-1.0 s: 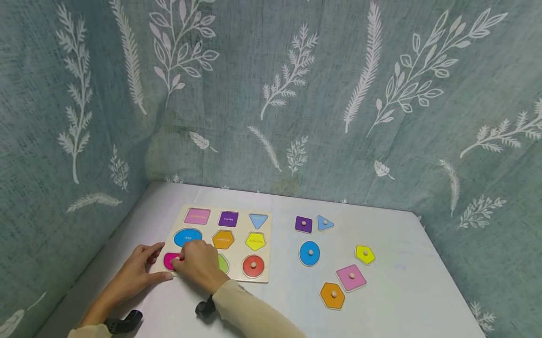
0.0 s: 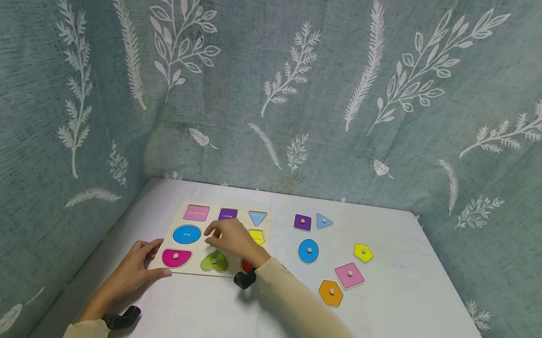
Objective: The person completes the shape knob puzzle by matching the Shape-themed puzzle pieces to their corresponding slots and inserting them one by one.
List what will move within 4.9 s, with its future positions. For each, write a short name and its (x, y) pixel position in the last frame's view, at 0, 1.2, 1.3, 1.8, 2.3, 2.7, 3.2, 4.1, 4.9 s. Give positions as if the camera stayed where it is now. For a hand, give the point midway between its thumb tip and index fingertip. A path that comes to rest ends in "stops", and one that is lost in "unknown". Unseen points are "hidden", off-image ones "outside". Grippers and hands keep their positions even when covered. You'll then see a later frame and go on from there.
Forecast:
blue oval puzzle piece: (308, 251) (308, 252) (308, 252) (308, 251) (310, 247) (312, 245) (308, 243) (285, 239) (255, 239)
right hand: (200, 239) (301, 246) (302, 249) (300, 250) (303, 248) (306, 246) (302, 243) (280, 239) (252, 239)

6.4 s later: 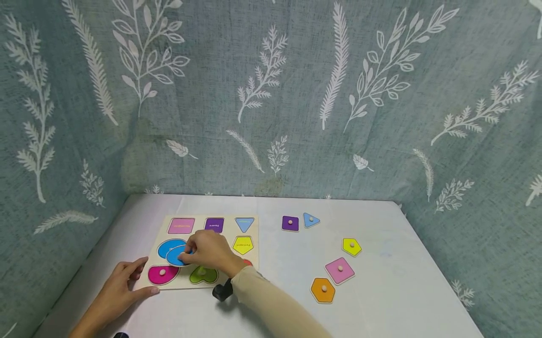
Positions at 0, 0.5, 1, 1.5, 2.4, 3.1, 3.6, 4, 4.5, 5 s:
blue oval puzzle piece: (180, 255) (169, 258) (168, 259) (170, 258) (169, 254) (170, 250) stops
right hand: (178, 255) (165, 258) (166, 258) (168, 259) (165, 256) (168, 251) (187, 237) (234, 233) (286, 244) (323, 264)

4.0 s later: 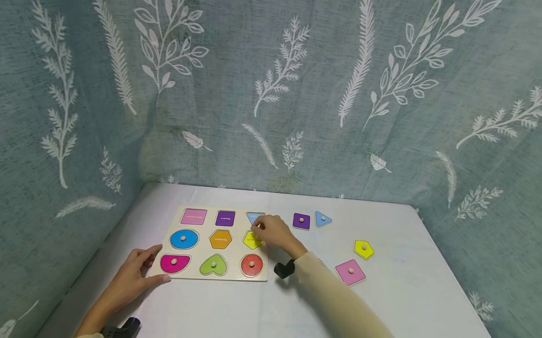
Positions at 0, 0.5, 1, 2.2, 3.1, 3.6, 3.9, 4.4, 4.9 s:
orange hexagon puzzle piece: (332, 291) (332, 291) (332, 291) (332, 291) (332, 290) (333, 283) (332, 278) (329, 271) (322, 265)
right hand: (245, 228) (297, 242) (334, 265) (331, 287) (326, 289) (326, 280) (325, 276) (322, 270) (316, 264)

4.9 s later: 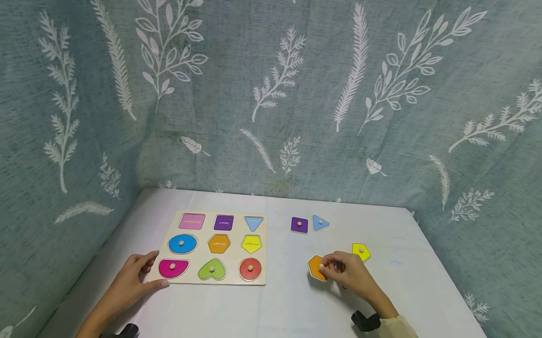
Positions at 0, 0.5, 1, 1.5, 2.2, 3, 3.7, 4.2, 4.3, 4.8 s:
orange hexagon puzzle piece: (320, 268) (312, 262) (306, 254) (301, 248) (292, 245) (279, 239) (264, 239) (252, 239) (250, 238) (237, 239)
right hand: (314, 267) (305, 261) (300, 254) (294, 248) (286, 245) (273, 239) (258, 239) (246, 239) (244, 238) (232, 239)

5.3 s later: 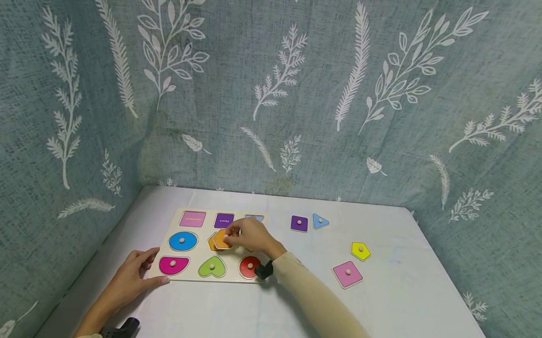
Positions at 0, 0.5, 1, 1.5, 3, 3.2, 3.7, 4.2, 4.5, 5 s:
right hand: (220, 238) (213, 244) (212, 242) (214, 241) (270, 234) (286, 237) (322, 249) (347, 250) (352, 252) (355, 251)

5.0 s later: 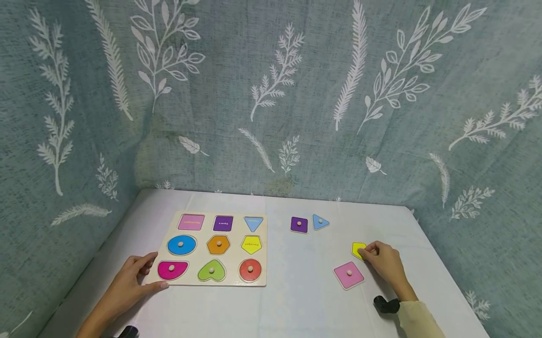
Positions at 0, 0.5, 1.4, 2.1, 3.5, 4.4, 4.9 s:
yellow pentagon puzzle piece: (362, 251) (361, 249) (327, 249) (309, 245) (280, 238) (261, 237) (253, 243)
right hand: (355, 251) (354, 249) (320, 248) (301, 244) (274, 237) (255, 235) (247, 241)

